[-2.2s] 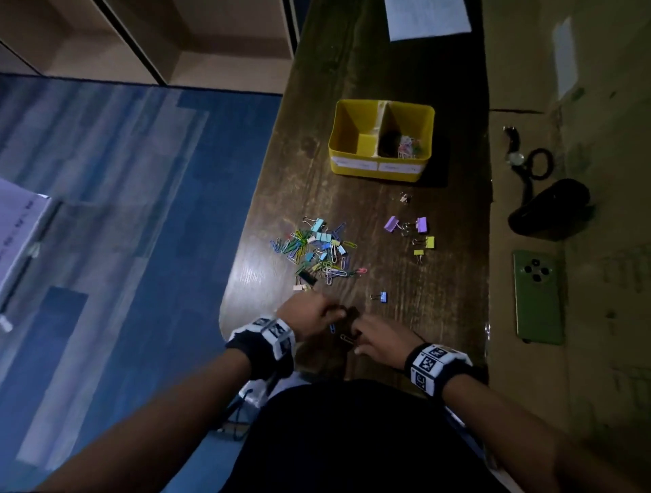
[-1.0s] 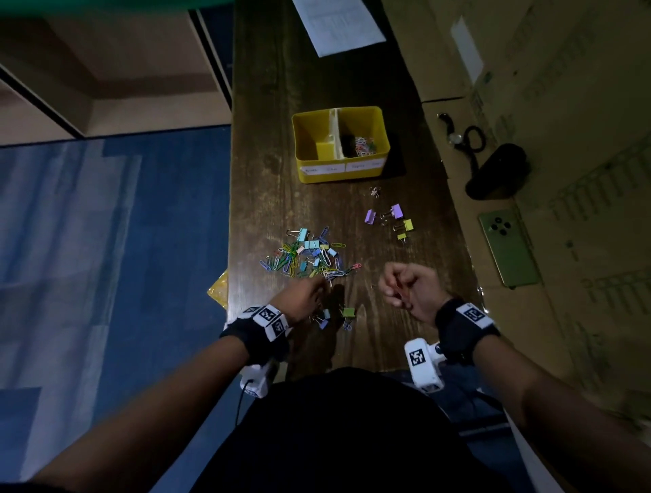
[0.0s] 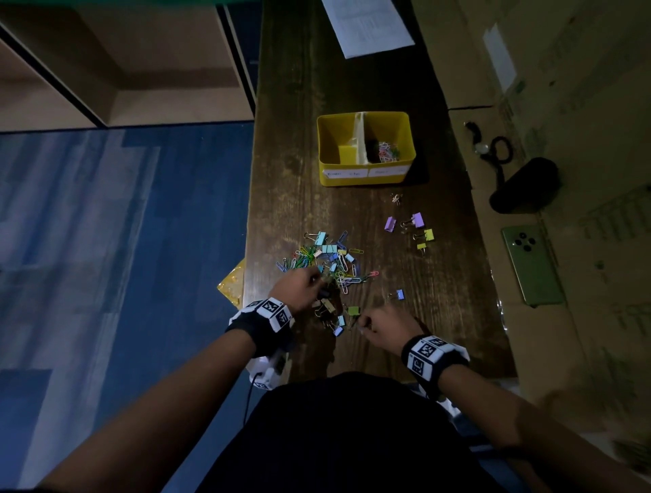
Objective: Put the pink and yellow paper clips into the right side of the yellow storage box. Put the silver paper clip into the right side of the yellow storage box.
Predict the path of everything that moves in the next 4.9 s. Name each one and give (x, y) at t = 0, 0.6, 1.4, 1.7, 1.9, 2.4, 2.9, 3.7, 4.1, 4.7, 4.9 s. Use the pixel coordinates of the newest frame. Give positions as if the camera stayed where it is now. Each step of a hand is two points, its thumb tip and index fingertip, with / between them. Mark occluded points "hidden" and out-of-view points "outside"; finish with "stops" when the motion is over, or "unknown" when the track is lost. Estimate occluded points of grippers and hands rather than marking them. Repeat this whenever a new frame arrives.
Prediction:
silver paper clip: hidden hidden (342, 292) (342, 292) (342, 292) (348, 280) (377, 249) hidden hidden hidden hidden
bunch of colored paper clips: (298, 260) (298, 260) (312, 259) (305, 262) (301, 259) (302, 259) (303, 246) (389, 136) (396, 139) hidden hidden
left hand: (325, 277)/(321, 284) (352, 283)/(351, 270) (314, 254)/(317, 261) (302, 251)/(312, 256) (299, 242)/(296, 265) (307, 255)/(301, 249) (304, 237)/(300, 242) (376, 136)/(383, 136) (357, 123)/(367, 124) (298, 264)/(294, 260) (298, 270)/(293, 266)
right hand: (362, 328)/(361, 328) (379, 324)/(385, 326) (380, 305)/(390, 312) (368, 266)/(366, 276) (348, 263)/(352, 272) (349, 283)/(347, 276) (369, 239)/(369, 252) (418, 136)/(406, 131) (429, 157)/(418, 144) (349, 258)/(342, 257) (335, 257)/(328, 255)

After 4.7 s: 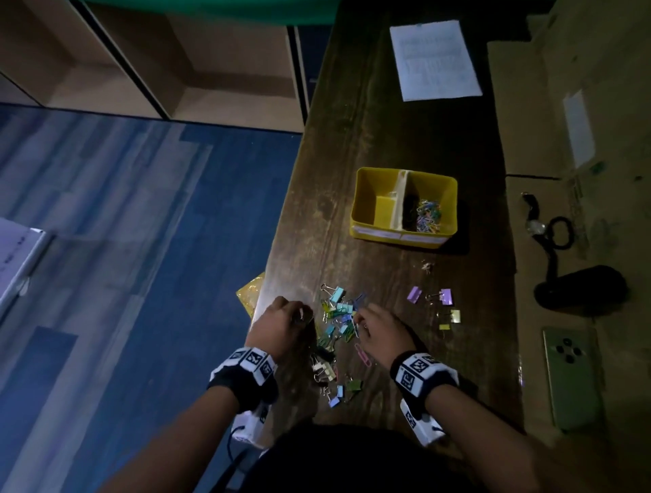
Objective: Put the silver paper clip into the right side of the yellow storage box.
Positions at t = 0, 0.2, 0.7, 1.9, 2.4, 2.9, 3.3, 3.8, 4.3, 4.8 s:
left hand: (307, 320)/(305, 313) (307, 324)/(303, 318) (311, 332)/(311, 311) (320, 324)/(320, 307) (308, 307)/(314, 317) (310, 290)/(303, 298) (331, 300)/(314, 294) (306, 294)/(309, 300) (320, 297)/(316, 294) (320, 303)/(324, 296)
right hand: (361, 325)/(355, 322) (347, 321)/(340, 315) (378, 354)/(366, 345) (408, 322)/(385, 300) (394, 293)/(387, 298) (390, 308)/(389, 302) (395, 316)/(393, 306) (397, 299)/(390, 292) (375, 329)/(389, 344) (379, 356)/(376, 335)

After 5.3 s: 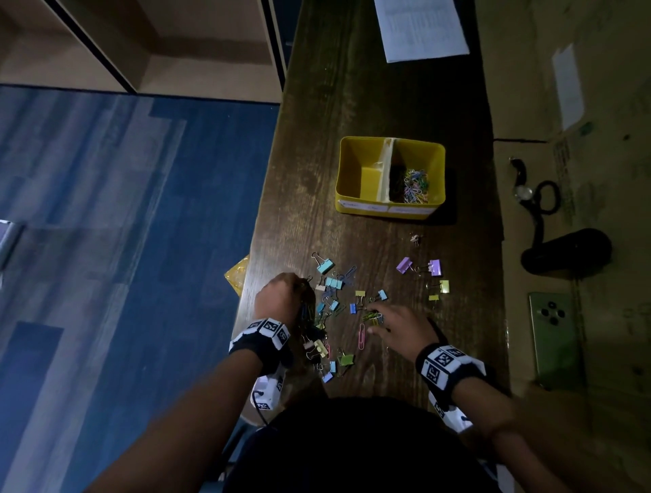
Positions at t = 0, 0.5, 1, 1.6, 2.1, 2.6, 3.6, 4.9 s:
bunch of yellow and pink paper clips: (372, 317) (372, 316) (372, 315) (376, 315) (383, 308) (398, 296) hidden hidden
left hand: (301, 283)/(298, 285) (286, 279)/(285, 298) (274, 282)/(284, 282) (300, 288)/(292, 282) (311, 287)/(298, 279) (305, 277)/(297, 277) (321, 285)/(310, 282) (297, 295)/(296, 286)
right hand: (368, 330)/(366, 309) (373, 328)/(366, 308) (373, 326)/(369, 317) (367, 317)/(383, 310) (372, 312)/(381, 314) (391, 301)/(380, 292) (377, 306)/(378, 302) (386, 297)/(388, 305)

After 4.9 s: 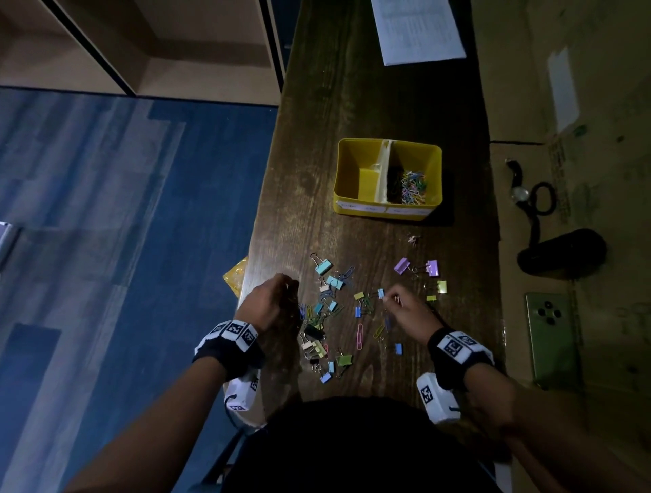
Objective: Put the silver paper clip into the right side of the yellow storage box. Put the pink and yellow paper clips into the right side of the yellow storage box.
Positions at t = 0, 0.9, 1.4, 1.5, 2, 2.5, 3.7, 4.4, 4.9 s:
large pink paper clip: (359, 336) (359, 336) (359, 336) (359, 336) (359, 336) (359, 336) (359, 336) (359, 336) (360, 323)
left hand: (295, 295)/(295, 287) (295, 311)/(286, 305) (291, 309)/(282, 302) (290, 306)/(282, 301) (326, 245)/(327, 247) (402, 177)/(405, 175) (300, 324)/(300, 314) (352, 321)/(348, 304) (324, 297)/(320, 290)
right hand: (384, 298)/(386, 305) (369, 303)/(373, 300) (380, 305)/(386, 317) (378, 308)/(388, 316) (394, 271)/(400, 280) (439, 176)/(431, 174) (390, 340)/(374, 325) (366, 321)/(370, 328) (365, 341)/(361, 340)

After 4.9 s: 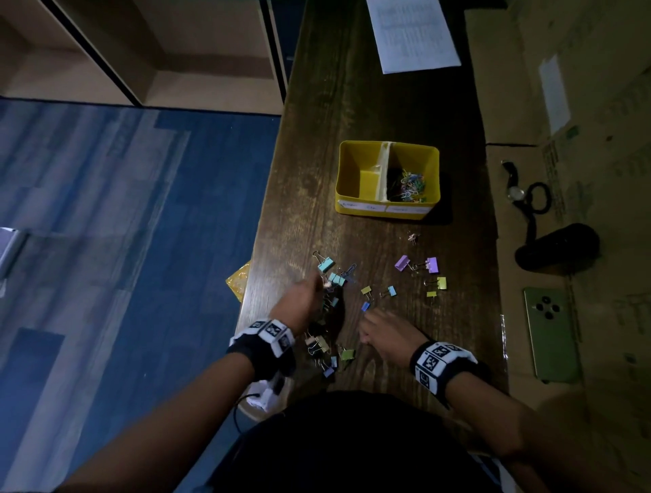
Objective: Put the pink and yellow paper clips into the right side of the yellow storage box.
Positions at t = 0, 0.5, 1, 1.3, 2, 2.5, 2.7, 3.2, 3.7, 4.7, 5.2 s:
large pink paper clip: (362, 318) (362, 303) hidden hidden hidden hidden hidden hidden hidden hidden hidden
black binder clip: (317, 328) (317, 328) (317, 328) (317, 328) (373, 322) hidden hidden hidden hidden hidden hidden
left hand: (326, 292)/(323, 286) (306, 316)/(304, 303) (302, 308)/(296, 305) (308, 307)/(308, 295) (305, 308)/(304, 303) (295, 304)/(288, 295) (282, 297)/(280, 306) (293, 301)/(288, 296) (296, 308)/(295, 295) (308, 311)/(306, 307) (305, 317)/(301, 312)
right hand: (367, 336)/(363, 335) (359, 303)/(347, 303) (340, 305)/(328, 293) (339, 310)/(312, 303) (374, 318)/(374, 310) (345, 320)/(342, 320) (349, 312)/(352, 313) (340, 320)/(329, 310) (342, 301)/(346, 304) (332, 321)/(329, 317) (342, 320)/(333, 328)

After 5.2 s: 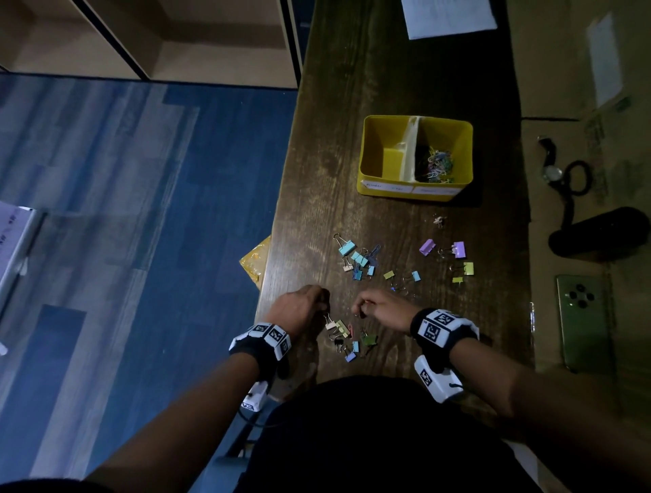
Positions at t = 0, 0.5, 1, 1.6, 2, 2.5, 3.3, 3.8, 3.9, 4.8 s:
cream binder clips: (338, 326) (338, 326) (336, 313) (329, 296) (329, 296) (329, 296) (329, 296) hidden hidden hidden
left hand: (326, 302)/(322, 296) (321, 303)/(320, 297) (324, 330)/(342, 327) (331, 316)/(315, 335) (357, 312)/(354, 300) (369, 302)/(362, 295) (442, 127)/(447, 134) (433, 254)/(430, 242) (434, 262)/(439, 244) (444, 238)/(443, 222)
right hand: (365, 306)/(355, 313) (355, 339)/(357, 335) (367, 330)/(360, 327) (365, 335)/(365, 328) (401, 301)/(395, 303) (446, 258)/(438, 257) (473, 140)/(466, 129) (453, 277)/(460, 267) (457, 279)/(460, 271) (461, 236)/(460, 235)

